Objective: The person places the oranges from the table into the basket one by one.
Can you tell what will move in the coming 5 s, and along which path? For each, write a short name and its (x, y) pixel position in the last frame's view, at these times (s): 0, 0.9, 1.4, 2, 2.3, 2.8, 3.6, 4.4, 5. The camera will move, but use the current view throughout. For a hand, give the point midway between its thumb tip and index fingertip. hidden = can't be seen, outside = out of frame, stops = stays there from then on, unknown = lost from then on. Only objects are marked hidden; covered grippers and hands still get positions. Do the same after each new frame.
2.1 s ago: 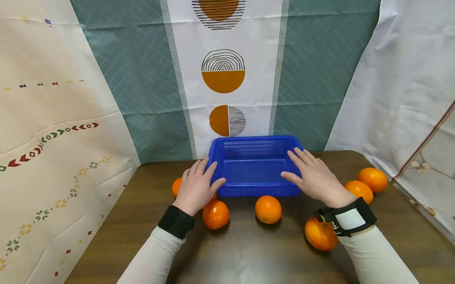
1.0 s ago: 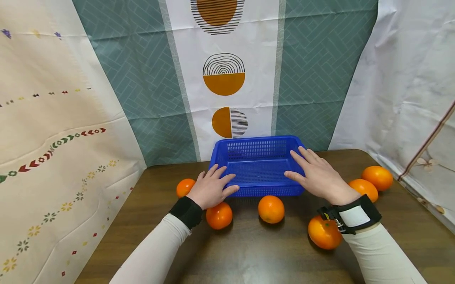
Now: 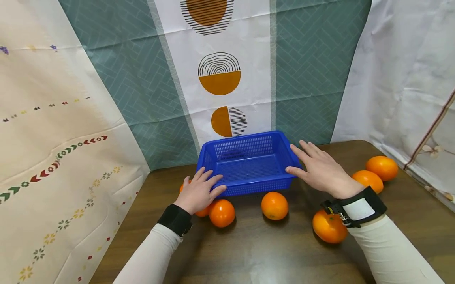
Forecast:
right hand: (288, 158) (281, 164) (281, 165) (285, 171) (293, 175) (311, 178) (347, 176) (364, 171) (367, 164)

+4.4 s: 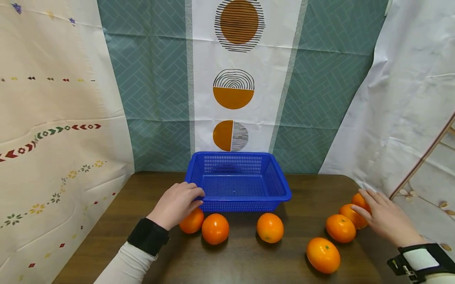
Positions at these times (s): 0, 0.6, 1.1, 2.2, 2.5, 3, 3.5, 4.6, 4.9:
orange: (363, 203) (363, 203) (363, 203) (362, 201) (362, 200) (362, 200) (354, 191) (292, 173) (275, 178)
right hand: (355, 199) (357, 193) (355, 193) (353, 195) (353, 196) (353, 195) (347, 186) (284, 171) (268, 176)

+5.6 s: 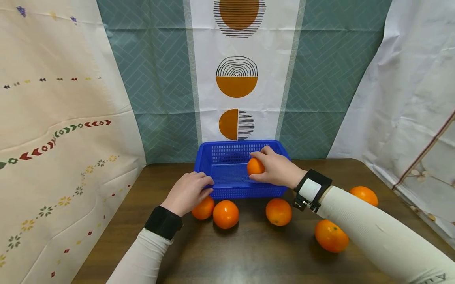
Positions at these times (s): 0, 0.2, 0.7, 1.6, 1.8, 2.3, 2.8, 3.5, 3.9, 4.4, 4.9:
orange: (257, 167) (251, 167) (238, 170) (222, 174) (221, 175) (217, 179) (215, 179) (214, 179) (215, 179) stops
right hand: (248, 166) (244, 168) (229, 171) (215, 175) (214, 176) (211, 181) (208, 180) (209, 179) (210, 179) (209, 177) (215, 171)

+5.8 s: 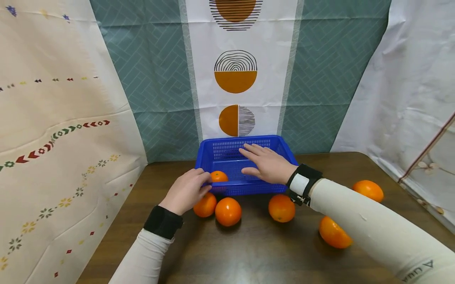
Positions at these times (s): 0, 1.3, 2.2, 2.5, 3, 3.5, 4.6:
right hand: (239, 161) (260, 156) unknown

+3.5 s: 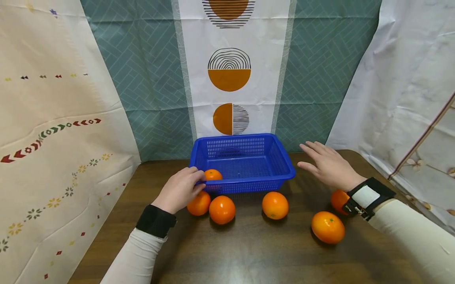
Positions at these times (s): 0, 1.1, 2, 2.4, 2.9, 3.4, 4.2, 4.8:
right hand: (299, 155) (319, 156) (331, 161) (337, 165) (342, 170) (346, 173) (348, 181) (350, 184)

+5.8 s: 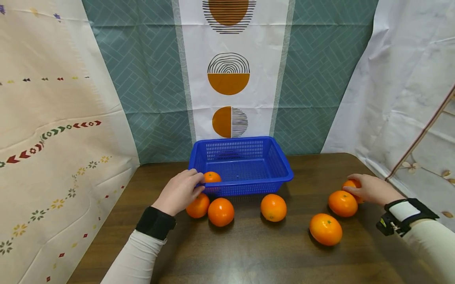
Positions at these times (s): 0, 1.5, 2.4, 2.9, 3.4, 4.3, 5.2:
orange: (355, 191) (326, 166) (294, 162) (277, 162) (261, 165) (244, 164) (227, 162)
right hand: (346, 185) (316, 162) (286, 157) (269, 157) (253, 163) (236, 162) (220, 159)

